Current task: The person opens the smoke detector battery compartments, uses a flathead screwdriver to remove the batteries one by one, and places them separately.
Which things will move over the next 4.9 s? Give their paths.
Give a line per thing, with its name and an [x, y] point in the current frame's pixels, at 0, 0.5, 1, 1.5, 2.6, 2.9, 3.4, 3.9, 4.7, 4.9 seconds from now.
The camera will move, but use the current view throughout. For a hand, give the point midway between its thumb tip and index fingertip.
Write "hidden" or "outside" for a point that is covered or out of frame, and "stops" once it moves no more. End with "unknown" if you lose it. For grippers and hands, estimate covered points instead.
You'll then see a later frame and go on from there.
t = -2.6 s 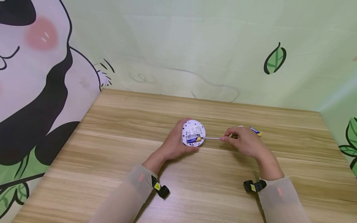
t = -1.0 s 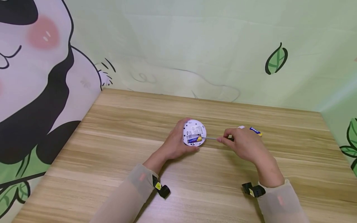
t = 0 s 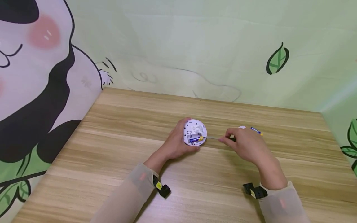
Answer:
black and yellow screwdriver: [224, 139] [225, 138] [226, 138] [228, 135] [234, 129] [235, 130] [232, 137] [232, 141] stops
right hand: [217, 140] [218, 139] [219, 138] [220, 136] [229, 129] [229, 132] [227, 138] [227, 143] stops

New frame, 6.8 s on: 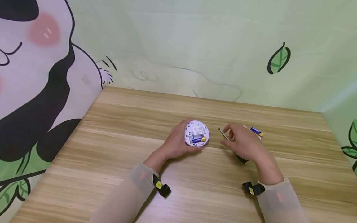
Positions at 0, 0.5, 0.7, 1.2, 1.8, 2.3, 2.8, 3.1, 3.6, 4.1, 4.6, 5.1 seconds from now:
blue and yellow battery: [199, 141] [199, 141] [199, 141] [200, 143] [201, 144] [202, 143] [203, 142] [203, 141] [206, 140] [211, 136] [221, 130] [230, 126]
right hand: [217, 135] [207, 137] [205, 138] [202, 141] [202, 142] [202, 141] [203, 140] [204, 139] [206, 138] [211, 134] [220, 129] [228, 126]

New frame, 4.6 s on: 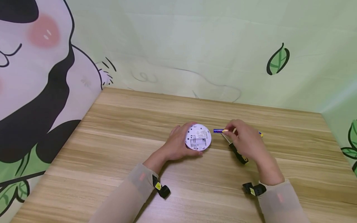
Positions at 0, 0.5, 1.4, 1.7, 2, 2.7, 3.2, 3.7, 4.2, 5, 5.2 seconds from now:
blue and yellow battery: [220, 131] [229, 127] [247, 123] [255, 123] [259, 124] [262, 129] [263, 131] stops
right hand: [220, 130] [228, 127] [244, 123] [252, 123] [255, 124] [259, 129] [259, 132] stops

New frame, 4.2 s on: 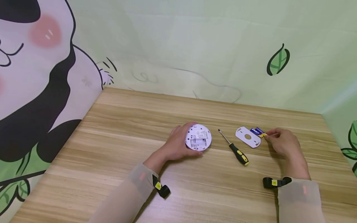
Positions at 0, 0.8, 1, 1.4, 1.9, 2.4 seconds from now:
right hand: [258, 132] [257, 133] [258, 132] [258, 131] [258, 128] [256, 123]

